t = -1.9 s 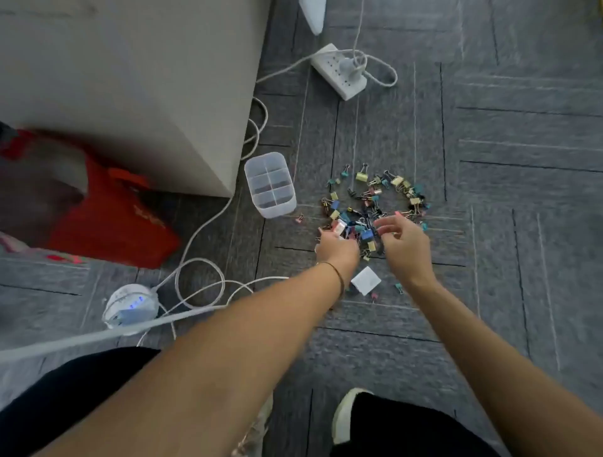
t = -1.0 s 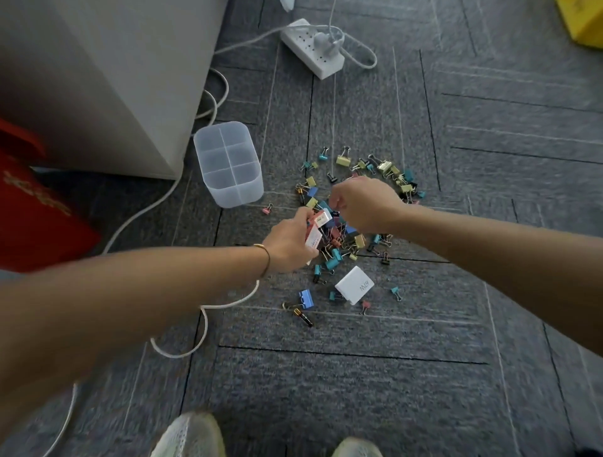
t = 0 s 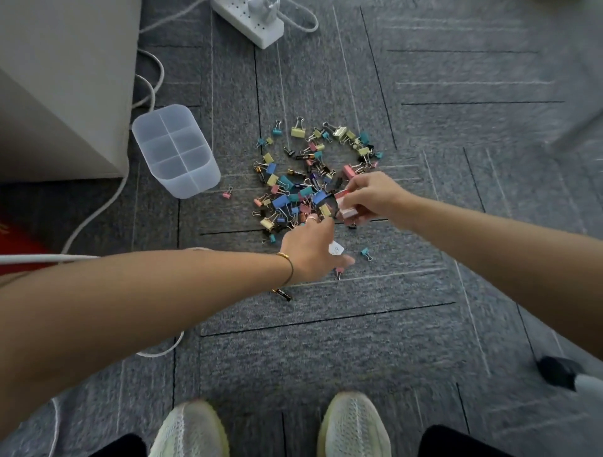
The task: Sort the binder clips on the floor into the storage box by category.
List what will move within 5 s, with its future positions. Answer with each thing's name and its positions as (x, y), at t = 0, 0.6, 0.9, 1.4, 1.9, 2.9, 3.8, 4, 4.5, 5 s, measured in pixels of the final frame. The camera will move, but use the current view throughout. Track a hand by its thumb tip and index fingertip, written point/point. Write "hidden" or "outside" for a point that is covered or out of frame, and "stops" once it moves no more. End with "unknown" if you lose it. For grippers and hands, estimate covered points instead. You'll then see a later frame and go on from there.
clear plastic compartment box: (175, 151) (175, 151) (175, 151) (178, 150) (189, 193) (183, 195) stops
small white box: (335, 249) (319, 232) (225, 173) (153, 165) (171, 200) (197, 184) hidden hidden (197, 185) (197, 185)
red and white staple box: hidden hidden hidden hidden hidden hidden (203, 181) (217, 199) (214, 204) (214, 204)
red and white staple box: (347, 207) (347, 187) (281, 175) hidden hidden (232, 184) (205, 213) hidden hidden hidden
left hand: (351, 259)/(327, 239) (331, 226)/(315, 206) (221, 149)/(218, 162) (154, 139)/(150, 149) (189, 190)/(170, 192) (186, 160)/(189, 175) (201, 189)/(209, 180) (223, 201)/(222, 184) (263, 224)/(261, 212) (278, 224)/(265, 206)
right hand: (342, 207)/(344, 201) (343, 196)/(334, 185) (265, 172)/(268, 173) (206, 160)/(207, 158) (232, 199)/(230, 201) (230, 181)/(218, 174) (246, 177)/(244, 184) (254, 176)/(251, 184) (279, 198)/(276, 187) (293, 209)/(297, 208)

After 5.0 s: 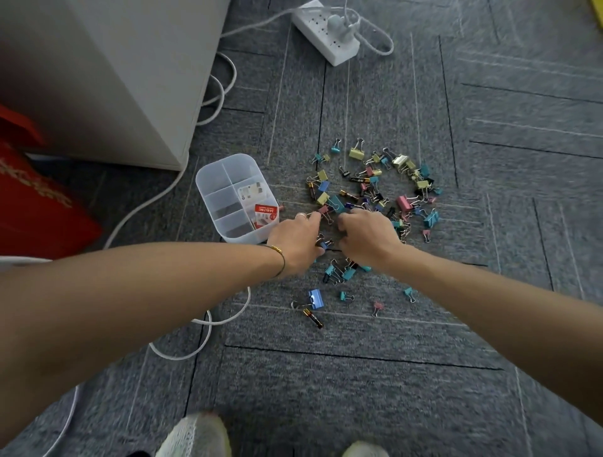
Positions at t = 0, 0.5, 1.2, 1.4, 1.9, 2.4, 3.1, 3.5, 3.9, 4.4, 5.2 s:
large blue binder clip: (316, 299) (316, 299) (316, 299) (316, 299) (316, 299) (316, 299) (316, 299) (316, 299) (316, 302) (314, 306) (309, 313)
handful of assorted binder clips: (322, 242) (322, 249) (335, 255) (338, 257) (348, 262) hidden hidden (272, 276) hidden hidden (291, 303)
handful of assorted binder clips: hidden (389, 238) (382, 248) (403, 260) (389, 264) (375, 268) (370, 270) (372, 273) (374, 276) (376, 281) (365, 254)
left hand: (323, 245)/(313, 224) (329, 234)/(330, 239) (358, 265)/(350, 247) (366, 285)/(353, 255) (354, 248)/(346, 265) (337, 275)/(322, 272) (332, 271)/(321, 267) (292, 278)/(298, 279) (322, 300)/(318, 279) (331, 287)/(314, 287) (339, 309)/(323, 319)
right hand: (341, 232)/(345, 232) (383, 233)/(370, 236) (376, 266)/(372, 244) (392, 248)/(382, 256) (372, 251)/(388, 266) (358, 255)/(358, 269) (354, 262)/(346, 264) (313, 281)/(319, 261) (328, 269)/(337, 267) (351, 253)/(363, 276) (352, 238)/(352, 249)

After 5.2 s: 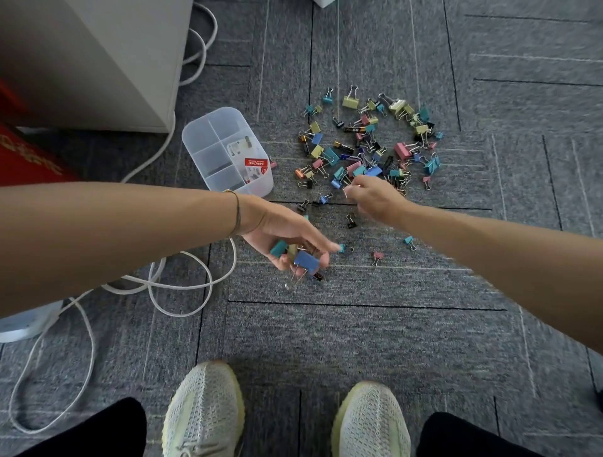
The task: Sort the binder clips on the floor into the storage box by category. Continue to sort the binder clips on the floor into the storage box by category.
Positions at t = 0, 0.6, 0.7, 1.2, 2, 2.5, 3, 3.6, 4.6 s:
large blue binder clip: (306, 262) (292, 237) (290, 234) (280, 216) (270, 222) (264, 225) (239, 188) hidden (174, 143)
handful of assorted binder clips: (286, 252) (277, 238) (276, 236) (269, 227) (259, 230) (253, 231) (226, 198) hidden (172, 148)
handful of assorted binder clips: (361, 202) (354, 187) (353, 185) (352, 186) (350, 189) hidden hidden (251, 96) (241, 106)
left hand: (335, 254)/(320, 266) (327, 201)/(309, 192) (320, 201)/(309, 196) (303, 208)/(293, 215) (310, 198)/(299, 196) (287, 216)/(279, 227) (268, 175)/(253, 183) (182, 74)/(190, 108) (189, 122)/(199, 108)
right hand: (348, 189)/(348, 200) (351, 181)/(344, 186) (349, 190)/(341, 189) (319, 201)/(328, 191) (323, 166)/(333, 184) (297, 219)/(314, 212) (296, 197)/(301, 214) (230, 81)/(228, 96) (230, 74)/(218, 78)

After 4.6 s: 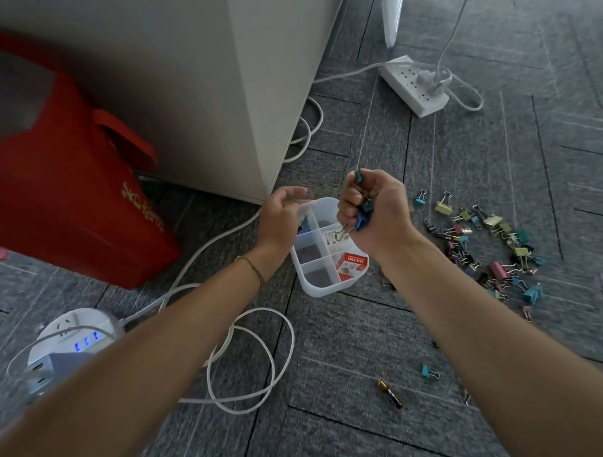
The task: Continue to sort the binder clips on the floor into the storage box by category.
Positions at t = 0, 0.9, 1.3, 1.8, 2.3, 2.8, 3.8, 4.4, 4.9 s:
handful of assorted binder clips: (362, 209) (310, 214) (312, 224) hidden hidden hidden hidden hidden hidden
left hand: (293, 204)/(306, 194) (289, 221)/(300, 216) (290, 219)/(300, 218) (288, 231)/(296, 221) (386, 221)/(395, 222) (372, 243)/(372, 247) (377, 236)/(383, 242) (411, 252)/(423, 238) (415, 250)/(407, 246)
right hand: (357, 178)/(350, 183) (306, 192)/(292, 203) (310, 192)/(288, 198) (323, 236)/(320, 251) (443, 204)/(437, 210) (451, 232)/(440, 240) (414, 234)/(411, 230) (449, 223)/(445, 220) (441, 224)/(438, 221)

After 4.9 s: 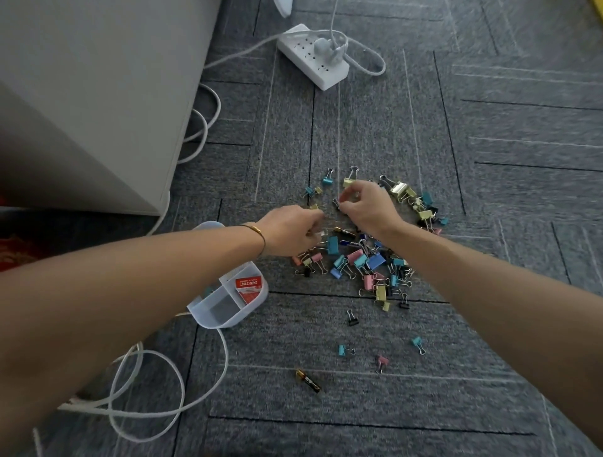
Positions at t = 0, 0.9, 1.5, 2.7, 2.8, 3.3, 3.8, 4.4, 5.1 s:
handful of assorted binder clips: hidden hidden (329, 242) hidden hidden (318, 263) (316, 262) (314, 261) hidden
handful of assorted binder clips: (357, 215) (374, 218) hidden (406, 264) (378, 263) (388, 262) (398, 261) (399, 258) (401, 253)
left hand: (321, 234)/(313, 231) (326, 240)/(323, 223) (338, 234)/(333, 239) (345, 270)/(322, 268) (337, 265)/(324, 267) (347, 234)/(334, 262) (353, 273)/(343, 248) (326, 245)/(319, 261) (348, 277)/(345, 281)
right hand: (343, 203)/(340, 200) (349, 209)/(351, 210) (351, 252)/(369, 248) (375, 245)/(372, 249) (380, 253)/(376, 256) (367, 262)/(380, 262) (372, 251)/(368, 254) (347, 251)/(368, 242) (392, 246)/(374, 253)

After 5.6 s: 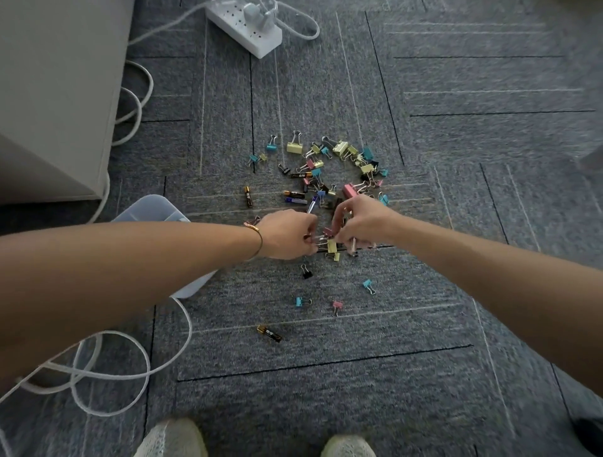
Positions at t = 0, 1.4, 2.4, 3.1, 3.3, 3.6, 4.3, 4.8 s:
handful of assorted binder clips: hidden (177, 180) hidden (157, 219) (157, 219) (157, 219) (157, 219) hidden
handful of assorted binder clips: hidden (250, 168) (185, 187) (178, 185) (149, 177) (127, 185) (140, 212) hidden
left hand: (318, 243)/(309, 235) (189, 143)/(174, 157) (130, 145)/(145, 183) (110, 149)/(143, 167) (105, 158)/(139, 170) (105, 159)/(136, 169) (135, 148)/(148, 152) (228, 192)/(232, 193)
right hand: (337, 238)/(335, 232) (227, 142)/(229, 157) (168, 158)/(162, 169) (167, 155)/(156, 164) (144, 148)/(132, 159) (130, 166)/(106, 173) (144, 155)/(138, 169) (244, 200)/(245, 208)

